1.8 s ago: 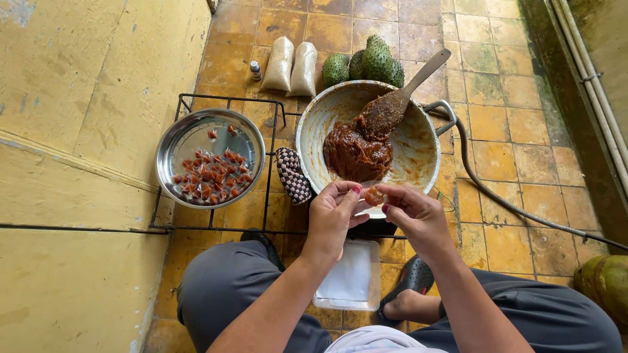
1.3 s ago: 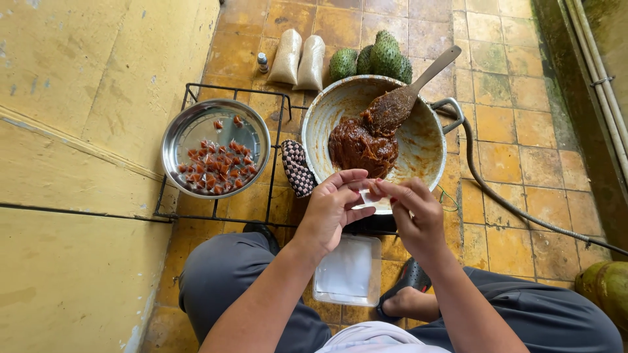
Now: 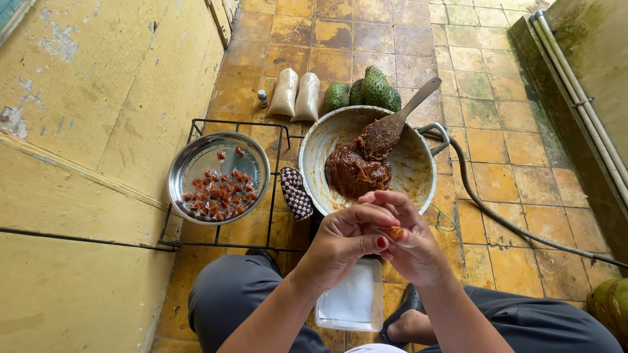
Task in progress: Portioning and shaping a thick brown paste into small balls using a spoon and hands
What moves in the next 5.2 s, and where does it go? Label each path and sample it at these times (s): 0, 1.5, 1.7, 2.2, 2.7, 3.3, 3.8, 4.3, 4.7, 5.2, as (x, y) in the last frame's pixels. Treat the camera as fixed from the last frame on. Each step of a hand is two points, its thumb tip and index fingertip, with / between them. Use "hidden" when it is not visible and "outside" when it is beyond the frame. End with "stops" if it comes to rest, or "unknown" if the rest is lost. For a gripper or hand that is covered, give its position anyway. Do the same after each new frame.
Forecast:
brown paste piece in clear wrapper: (392, 232) (388, 215) (386, 211) (385, 227) (385, 223) (385, 214) (382, 209) (385, 208) (387, 210) (393, 209)
left hand: (386, 239)/(389, 221) (391, 234)/(392, 212) (367, 212)/(389, 202) (382, 216)/(386, 217) (377, 213)/(379, 214) (373, 211)/(375, 208) (372, 205)/(376, 195) (377, 210)/(379, 200) (382, 211)/(385, 202) (383, 202)/(391, 194)
right hand: (400, 231)/(379, 194) (417, 225)/(409, 195) (398, 225)/(399, 218) (398, 216)/(394, 221) (394, 216)/(393, 221) (398, 220)/(396, 202) (388, 217)/(387, 197) (392, 217)/(391, 203) (397, 214)/(394, 204) (424, 203)/(401, 180)

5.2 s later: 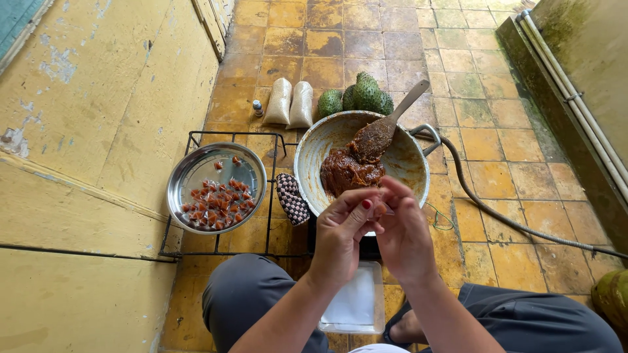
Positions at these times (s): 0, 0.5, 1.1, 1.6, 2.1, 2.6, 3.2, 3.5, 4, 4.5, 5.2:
brown paste piece in clear wrapper: (381, 208) (382, 203) (385, 204) (383, 206) (384, 202) (369, 199) (360, 206) (372, 214) (369, 215) (370, 209) (382, 215)
left hand: (370, 201)/(378, 193) (374, 204)/(375, 196) (372, 200)/(377, 192) (375, 204)/(370, 199) (380, 207)/(379, 201) (360, 198)/(362, 188) (354, 205)/(357, 187) (356, 210)/(374, 199) (358, 209)/(366, 210) (358, 204)/(364, 204) (379, 222)/(378, 212)
right hand: (409, 200)/(387, 179) (390, 204)/(386, 195) (409, 198)/(386, 184) (394, 205)/(392, 204) (391, 207)/(386, 204) (370, 205)/(371, 187) (370, 204)/(367, 203) (377, 204)/(381, 211) (377, 207)/(382, 214) (386, 205)/(376, 200) (389, 223)/(386, 217)

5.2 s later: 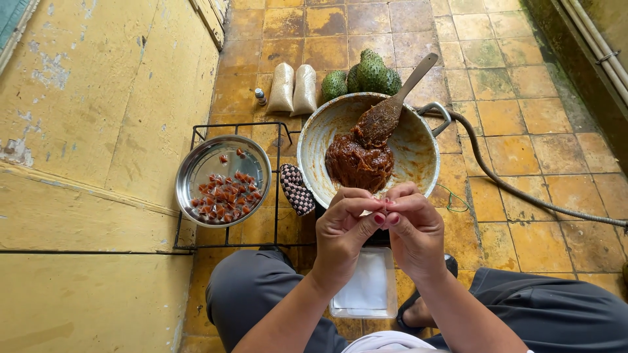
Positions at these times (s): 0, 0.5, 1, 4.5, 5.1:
brown paste piece in clear wrapper: (384, 206) (382, 204) (209, 200) hidden hidden
left hand: (380, 214)/(379, 203) (380, 212)/(379, 203) (196, 209)/(202, 194) (253, 248)/(245, 277) (289, 281)/(290, 261)
right hand: (391, 213)/(388, 207) (391, 210)/(388, 206) (451, 219)/(443, 205) (446, 265)/(439, 260) (377, 291)/(365, 277)

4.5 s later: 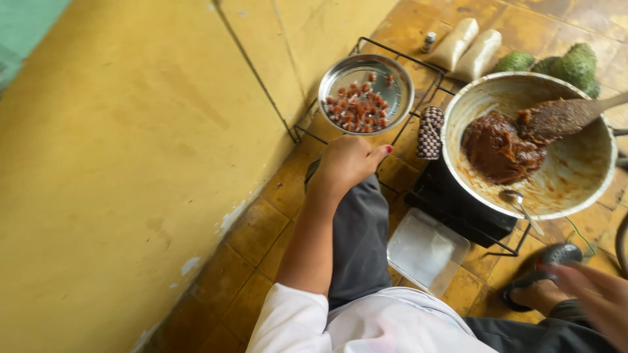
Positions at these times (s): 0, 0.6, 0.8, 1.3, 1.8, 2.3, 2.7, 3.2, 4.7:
left hand: (389, 147)/(364, 168) (415, 184)/(420, 173) (417, 176)/(420, 167) (430, 171)/(430, 164) (427, 181)/(427, 172) (426, 191)/(427, 179) (425, 193)/(427, 182) (425, 194)/(430, 182) (463, 87)/(467, 80)
right hand: (559, 271)/(547, 266) (422, 272)/(418, 255) (421, 267)/(414, 250) (430, 260)/(415, 236) (424, 253)/(421, 251) (412, 257)/(430, 265) (419, 247)/(423, 252) (415, 252)/(419, 250) (541, 230)/(533, 218)

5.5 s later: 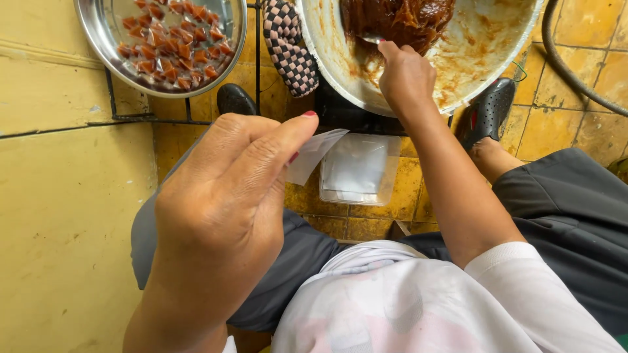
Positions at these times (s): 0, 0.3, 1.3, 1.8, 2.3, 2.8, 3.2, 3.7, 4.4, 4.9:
small metal spoon: (375, 41) (376, 50) (377, 60) (390, 61) (406, 67) (402, 65) (397, 70) (407, 74) (454, 56) (385, 89)
clear plastic wrapper sheet: (312, 154) (301, 153) (307, 143) (304, 145) (301, 143) (296, 142) (294, 131) (265, 79) (327, 94) (347, 87)
small dollop of brown paste: hidden hidden hidden hidden hidden hidden (385, 71) (380, 66) (411, 24) (354, 63)
left hand: (276, 142)/(310, 121) (270, 141)/(300, 120) (264, 134)/(303, 114) (263, 134)/(300, 117) (263, 136)/(295, 118) (253, 131)/(286, 108) (258, 132)/(287, 119) (227, 90)/(255, 55) (330, 103)/(343, 49) (346, 119)/(319, 31)
right hand: (407, 68)/(383, 47) (402, 66)/(384, 55) (407, 71)/(389, 62) (419, 74)/(400, 66) (447, 85)/(418, 75) (432, 92)/(409, 70) (428, 83)/(411, 71) (432, 92)/(416, 83) (471, 106)/(465, 72) (402, 121)/(401, 98)

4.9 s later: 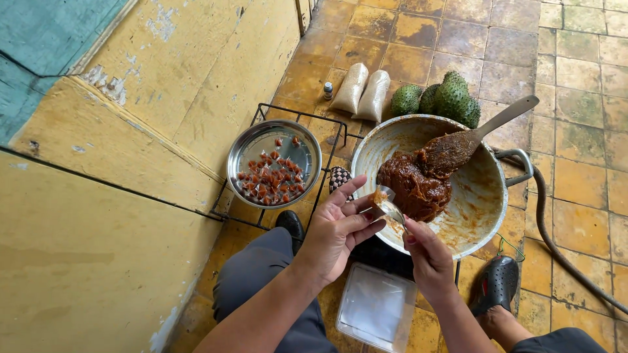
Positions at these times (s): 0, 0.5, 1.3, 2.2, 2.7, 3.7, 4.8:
small metal spoon: (396, 218) (394, 218) (445, 178) (423, 231) stops
clear plastic wrapper sheet: (375, 204) (368, 209) (367, 217) (385, 245) (383, 252) (383, 248) (412, 272)
small dollop of brown paste: (380, 198) (372, 205) (370, 214) (386, 243) (384, 250) (383, 247) hidden
left hand: (372, 216)/(365, 180) (361, 217)/(355, 180) (359, 226)/(351, 191) (373, 242)/(376, 233) (370, 241)/(374, 240) (391, 260)/(389, 240) (414, 284)/(418, 264)
right hand: (407, 242)/(405, 225) (401, 241)/(400, 227) (459, 221)/(462, 197) (395, 256)/(394, 238) (397, 255)/(390, 240) (403, 258)/(405, 255) (425, 272)/(392, 225)

